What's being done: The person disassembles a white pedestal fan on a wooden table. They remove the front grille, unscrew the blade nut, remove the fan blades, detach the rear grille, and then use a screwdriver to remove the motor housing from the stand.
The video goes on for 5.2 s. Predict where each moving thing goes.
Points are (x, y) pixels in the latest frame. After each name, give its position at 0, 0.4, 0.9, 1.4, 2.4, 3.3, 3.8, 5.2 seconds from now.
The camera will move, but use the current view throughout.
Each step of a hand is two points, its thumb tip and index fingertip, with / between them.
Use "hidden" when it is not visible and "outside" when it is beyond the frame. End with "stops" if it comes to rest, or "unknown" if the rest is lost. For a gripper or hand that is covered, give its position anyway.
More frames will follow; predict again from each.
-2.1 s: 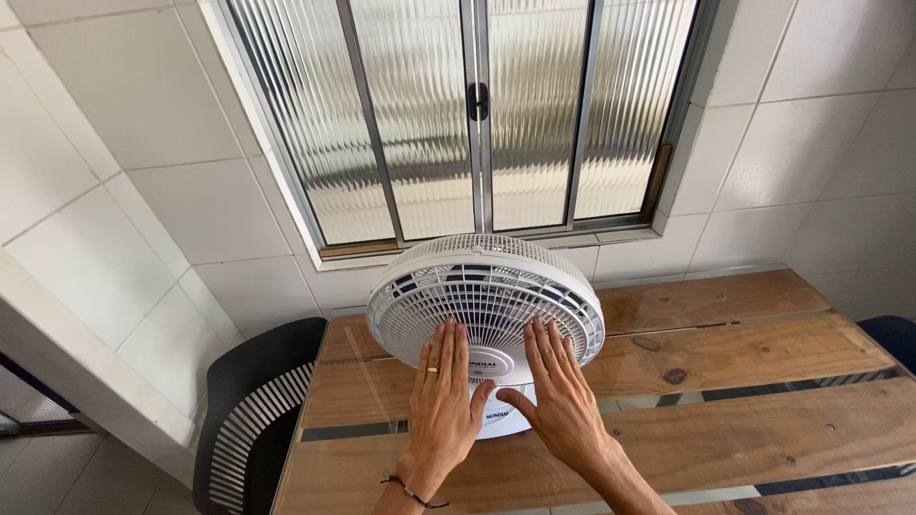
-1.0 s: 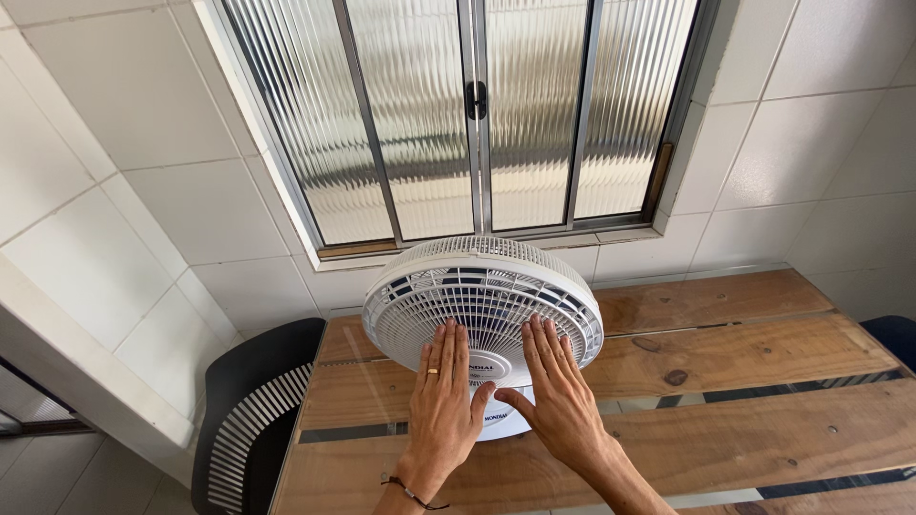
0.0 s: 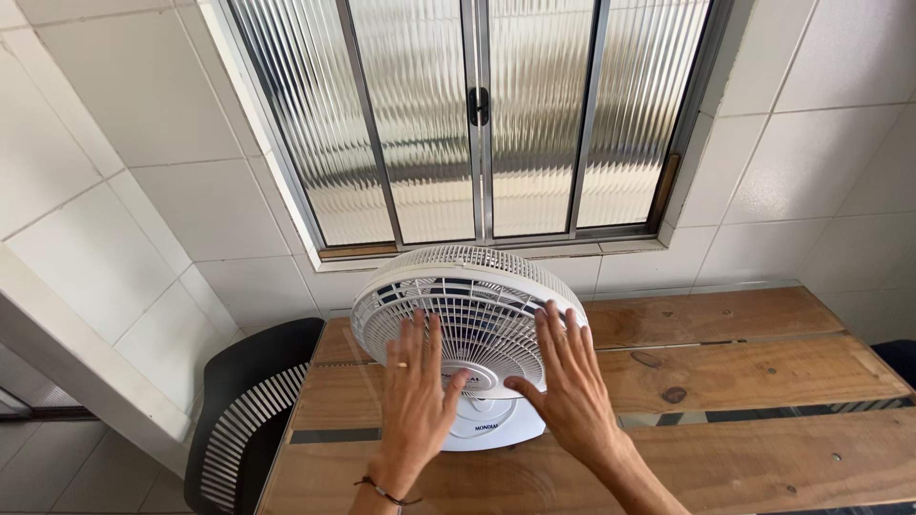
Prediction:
white table fan with blue blades: (477, 289) (477, 289) (486, 288) (485, 310) (504, 308) (511, 311) (506, 309) (502, 317)
round white front fan grille: (469, 339) (469, 339) (481, 336) (490, 361) (511, 348) (523, 362) (515, 358) (512, 369)
left hand: (465, 372)/(431, 319) (448, 322)/(412, 268) (472, 292)/(442, 256) (479, 316)/(436, 284) (521, 339)/(489, 280) (528, 351)/(504, 317) (521, 345)/(502, 319) (498, 367)/(489, 344)
right hand: (507, 384)/(546, 312) (537, 337)/(575, 266) (554, 315)/(570, 278) (571, 328)/(578, 295) (566, 337)/(556, 284) (531, 357)/(521, 316) (533, 348)/(521, 308) (541, 337)/(512, 321)

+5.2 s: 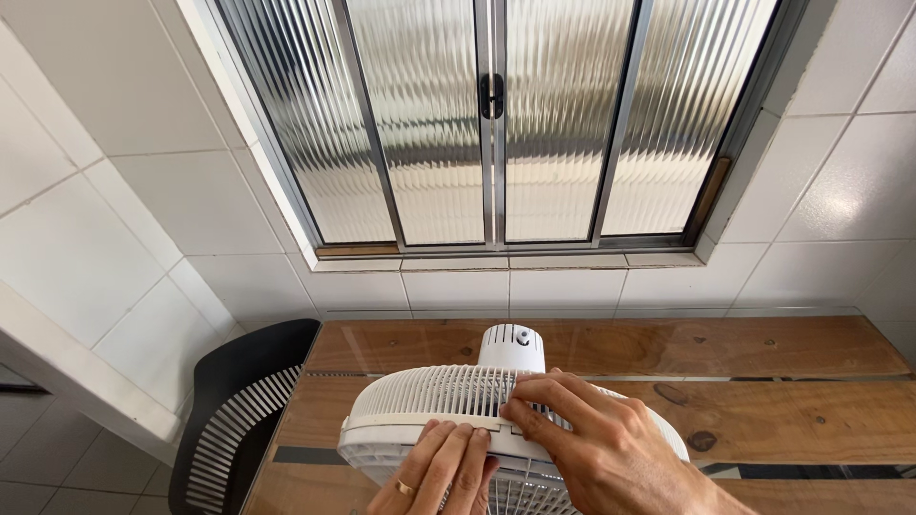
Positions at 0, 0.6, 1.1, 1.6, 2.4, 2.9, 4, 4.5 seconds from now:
white table fan with blue blades: (501, 392) (500, 393) (506, 400) (491, 396) (428, 378) (437, 374) (476, 388) (480, 381)
round white front fan grille: (508, 479) (509, 483) (492, 486) (477, 477) (413, 447) (423, 445) (452, 455) (453, 449)
left hand: (492, 465)/(481, 433) (519, 462)/(475, 423) (476, 466)/(447, 416) (413, 435)/(379, 395) (319, 390)/(289, 358) (340, 382)/(306, 360) (420, 450)/(388, 399) (549, 475)/(542, 432)
right hand: (550, 434)/(513, 409) (532, 424)/(515, 385) (699, 473)/(694, 449) (637, 510)/(646, 482) (526, 466)/(536, 418) (552, 444)/(559, 409) (600, 455)/(606, 441) (602, 461)/(610, 446)

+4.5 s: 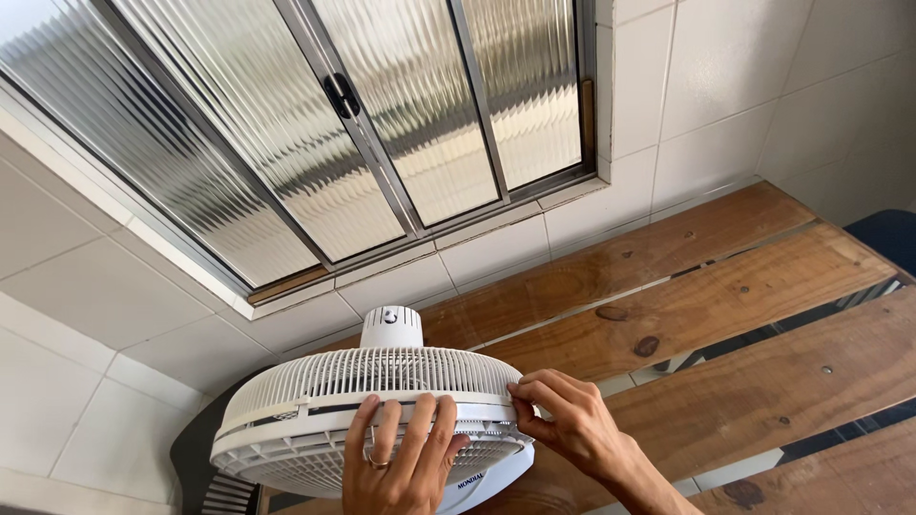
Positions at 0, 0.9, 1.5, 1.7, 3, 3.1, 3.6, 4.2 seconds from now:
white table fan with blue blades: (384, 378) (378, 382) (378, 371) (393, 374) (385, 390) (386, 388) (377, 357) (377, 357)
round white front fan grille: (372, 451) (363, 455) (375, 441) (377, 442) (369, 455) (371, 452) (379, 424) (379, 424)
left hand: (466, 440)/(446, 404) (489, 439)/(468, 409) (435, 421)/(412, 393) (427, 380)/(416, 345) (476, 350)/(433, 370) (477, 346)/(435, 362) (403, 505)/(397, 495) outside
right hand: (517, 408)/(518, 393) (512, 412)/(507, 391) (491, 432)/(506, 370) (487, 435)/(499, 375) (503, 405)/(507, 394) (505, 403)/(511, 393) (473, 470)/(474, 468) outside

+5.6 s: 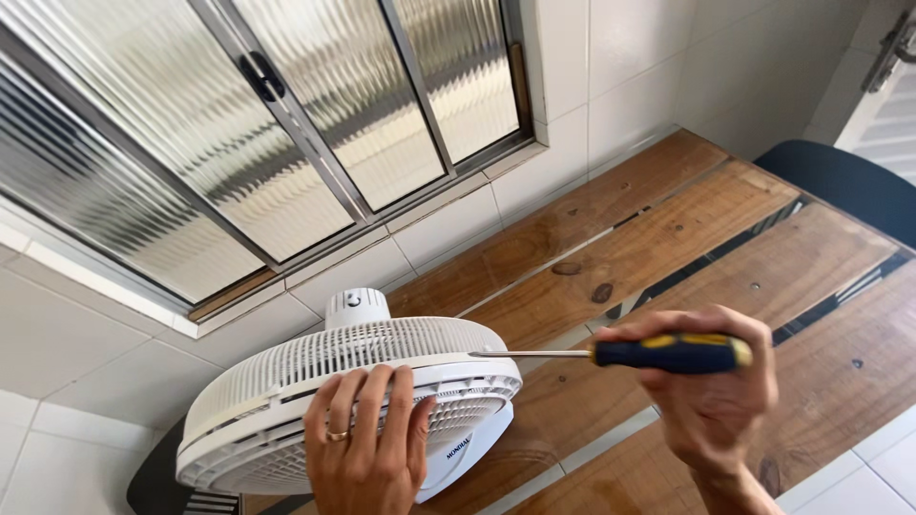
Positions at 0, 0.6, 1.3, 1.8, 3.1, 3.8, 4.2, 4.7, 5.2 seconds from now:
white table fan with blue blades: (358, 355) (355, 372) (348, 375) (347, 380) (349, 383) (347, 383) (340, 381) (352, 384) (371, 363)
round white front fan grille: (351, 429) (352, 443) (347, 450) (344, 455) (344, 449) (336, 446) (331, 448) (353, 456) (393, 439)
screwdriver with navy and yellow handle: (623, 353) (567, 334) (524, 349) (501, 309) (545, 386) (532, 378) (528, 380) (537, 373) (566, 386)
left hand: (434, 399)/(404, 369) (439, 416)/(411, 387) (438, 416)/(408, 388) (439, 429)/(408, 396) (448, 432)/(400, 399) (441, 410)/(409, 391) (445, 414)/(421, 389) (454, 434)/(428, 394) (399, 445)/(342, 408)
right hand: (651, 367)/(683, 323) (595, 332)/(621, 266) (525, 372)/(552, 322) (468, 316)/(496, 252) (502, 387)/(493, 369) (489, 383)/(487, 358) (490, 390)/(490, 364) (499, 370)/(498, 356) (526, 383)/(521, 361)

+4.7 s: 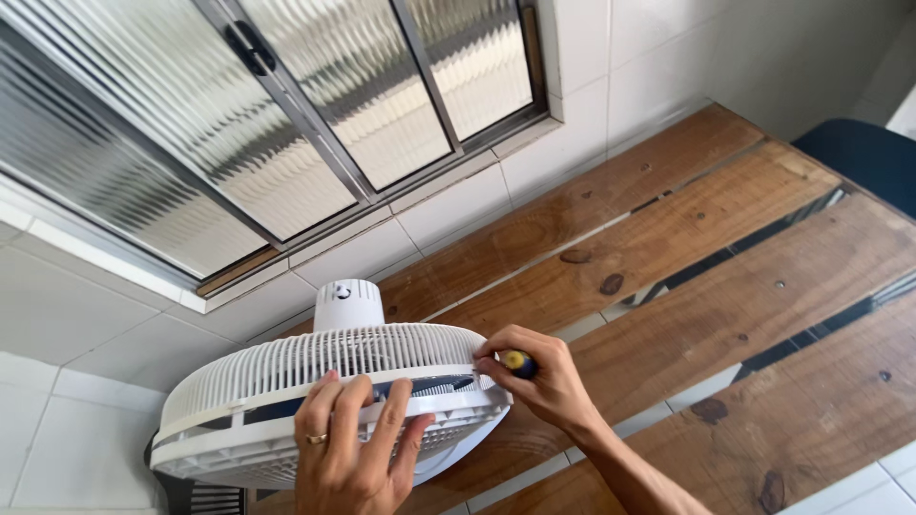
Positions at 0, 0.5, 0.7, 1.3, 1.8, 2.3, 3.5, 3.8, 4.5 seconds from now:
white table fan with blue blades: (341, 366) (344, 349) (326, 351) (392, 296) (419, 248) (422, 263) (462, 245) (438, 262) (435, 256)
round white front fan grille: (336, 441) (366, 425) (343, 426) (432, 365) (467, 308) (461, 322) (509, 304) (480, 324) (473, 314)
screwdriver with navy and yellow handle: (521, 366) (553, 380) (554, 387) (576, 322) (627, 267) (621, 270) (609, 267) (599, 278) (588, 277)
left hand: (429, 429)/(402, 388) (366, 443)/(307, 405) (161, 475)/(154, 438) (312, 449)/(313, 412) (333, 397)/(318, 362) (319, 418)/(293, 385) (326, 403)/(339, 389) (360, 410)/(370, 391) (368, 401)/(382, 389)
right hand: (481, 362)/(481, 347) (512, 375)/(507, 352) (517, 378)/(513, 351) (559, 297)/(551, 285) (607, 235)/(603, 242) (611, 236)/(607, 246) (599, 237)/(597, 262) (586, 248)/(593, 276) (576, 239)/(571, 258)

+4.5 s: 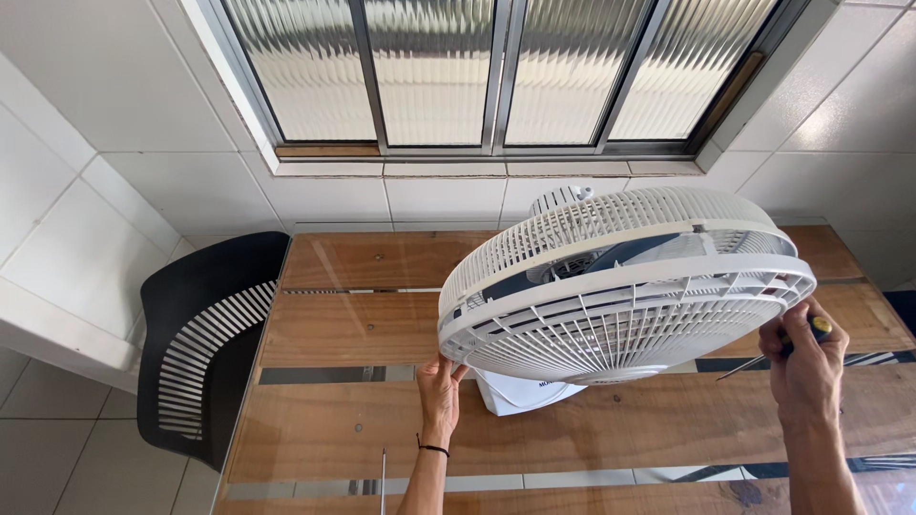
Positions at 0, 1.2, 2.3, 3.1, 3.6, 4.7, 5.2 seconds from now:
white table fan with blue blades: (608, 249) (619, 250) (593, 253) (590, 258) (595, 254) (559, 273) (559, 273)
round white front fan grille: (623, 322) (631, 324) (615, 320) (615, 333) (622, 332) (710, 429) (802, 437)
screwdriver with navy and yellow handle: (787, 343) (623, 372) (598, 336) (628, 360) (609, 350) outside outside
left hand: (448, 352)/(461, 346) (449, 350)/(466, 340) (459, 343)/(472, 335) (461, 350)/(475, 343) (457, 337)/(470, 334) (544, 411)/(535, 382) (651, 434)/(647, 422)
right hand: (795, 303)/(773, 317) (567, 341)/(582, 276) (522, 330)/(562, 290) (562, 344)/(569, 305) (544, 338)/(556, 301) (875, 415)/(905, 367) outside

